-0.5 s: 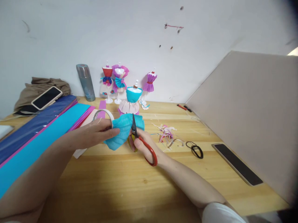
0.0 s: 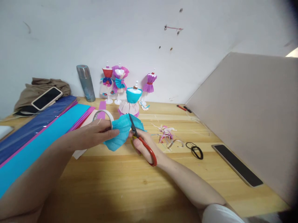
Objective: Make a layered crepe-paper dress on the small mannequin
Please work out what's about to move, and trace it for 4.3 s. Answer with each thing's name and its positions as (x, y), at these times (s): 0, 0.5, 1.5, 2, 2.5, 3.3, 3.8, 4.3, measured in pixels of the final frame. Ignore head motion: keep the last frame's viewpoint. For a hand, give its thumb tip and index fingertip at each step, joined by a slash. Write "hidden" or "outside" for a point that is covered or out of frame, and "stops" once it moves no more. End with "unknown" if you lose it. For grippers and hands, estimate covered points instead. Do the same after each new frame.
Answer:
pleated turquoise crepe-paper skirt: (121, 131) (121, 131) (120, 135) (120, 127) (121, 136) (122, 138) (122, 137) (124, 128)
white tape roll: (103, 119) (103, 119) (104, 121) (103, 115) (106, 121) (107, 124) (107, 122) (107, 117)
left hand: (122, 133)/(107, 139) (119, 131)/(108, 139) (117, 137)/(104, 143) (120, 125)/(114, 135) (120, 136)/(108, 141) (121, 139)/(107, 143) (121, 136)/(108, 142) (125, 124)/(111, 134)

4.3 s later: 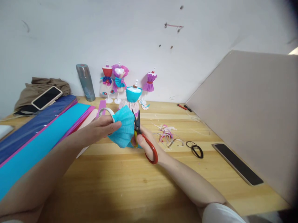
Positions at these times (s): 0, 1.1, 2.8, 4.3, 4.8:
left hand: (125, 123)/(111, 133) (127, 124)/(117, 134) unknown

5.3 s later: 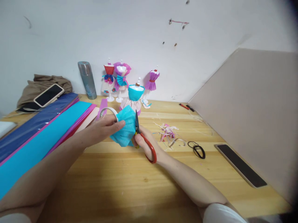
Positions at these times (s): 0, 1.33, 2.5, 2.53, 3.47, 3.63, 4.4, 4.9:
left hand: (130, 125)/(116, 133) (125, 126)/(116, 133) (128, 127)/(117, 134) (128, 127)/(117, 134) (127, 126)/(113, 133) (127, 125)/(113, 133) (126, 125)/(121, 133) (126, 129)/(111, 136)

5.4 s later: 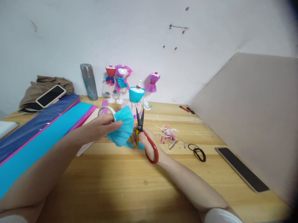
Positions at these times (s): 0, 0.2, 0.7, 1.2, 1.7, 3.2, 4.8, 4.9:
red and yellow handled scissors: (142, 135) (140, 138) (140, 138) (140, 137) (140, 137) (140, 137) (149, 128) (150, 128)
pleated turquoise crepe-paper skirt: (123, 126) (124, 126) (124, 127) (125, 128) (126, 132) (126, 133) (125, 118) (126, 118)
white tape roll: (107, 115) (107, 115) (107, 116) (108, 116) (110, 120) stops
left hand: (126, 123)/(119, 133) (127, 123)/(119, 131) (129, 125)/(121, 132) (128, 126)/(116, 134) (129, 131)/(114, 138) (128, 133)/(112, 138) (128, 108)/(135, 111) (132, 114)/(136, 113)
right hand: (139, 133)/(128, 133) (136, 136)/(130, 142) (134, 136)/(133, 143) (136, 135)/(131, 141) (135, 135)/(134, 142) (135, 135)/(132, 143) (143, 127)/(135, 121) (144, 127)/(136, 123)

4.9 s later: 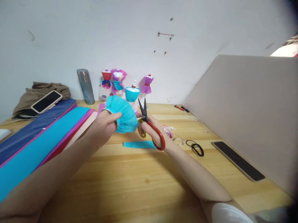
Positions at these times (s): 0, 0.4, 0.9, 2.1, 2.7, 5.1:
red and yellow handled scissors: (147, 124) (151, 123) (151, 124) (147, 127) (145, 127) (144, 142)
pleated turquoise crepe-paper skirt: (124, 115) (128, 116) (126, 113) (125, 114) (124, 115) (135, 116)
white tape roll: (108, 116) (110, 118) (108, 117) (107, 118) (106, 119) (121, 125)
left hand: (130, 109)/(133, 110) (135, 122)/(131, 112) (132, 116)/(126, 109) (127, 111)/(119, 109) (129, 112)/(118, 112) (142, 136)/(139, 120)
right hand: (141, 122)/(134, 121) (148, 120)/(142, 125) (149, 124)/(146, 131) (139, 129)/(142, 131) (136, 128)/(139, 130) (128, 135)/(126, 128)

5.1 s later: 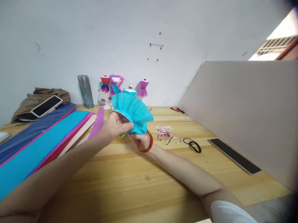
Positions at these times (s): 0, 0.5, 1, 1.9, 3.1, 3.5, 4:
red and yellow handled scissors: (142, 139) (143, 131) (145, 123) (155, 114) (137, 129) (133, 133) (133, 132)
pleated turquoise crepe-paper skirt: (133, 113) (126, 107) (124, 105) (129, 113) (115, 100) stops
white tape roll: (120, 119) (111, 112) (113, 112) (116, 113) hidden hidden hidden
left hand: (139, 127)/(136, 114) (118, 105)/(113, 116) unknown
right hand: (127, 132)/(124, 126) (132, 129)/(125, 122) (132, 123)/(134, 109) (140, 116)/(141, 101) (136, 125)/(124, 126) (131, 129)/(121, 131) (131, 128)/(121, 128)

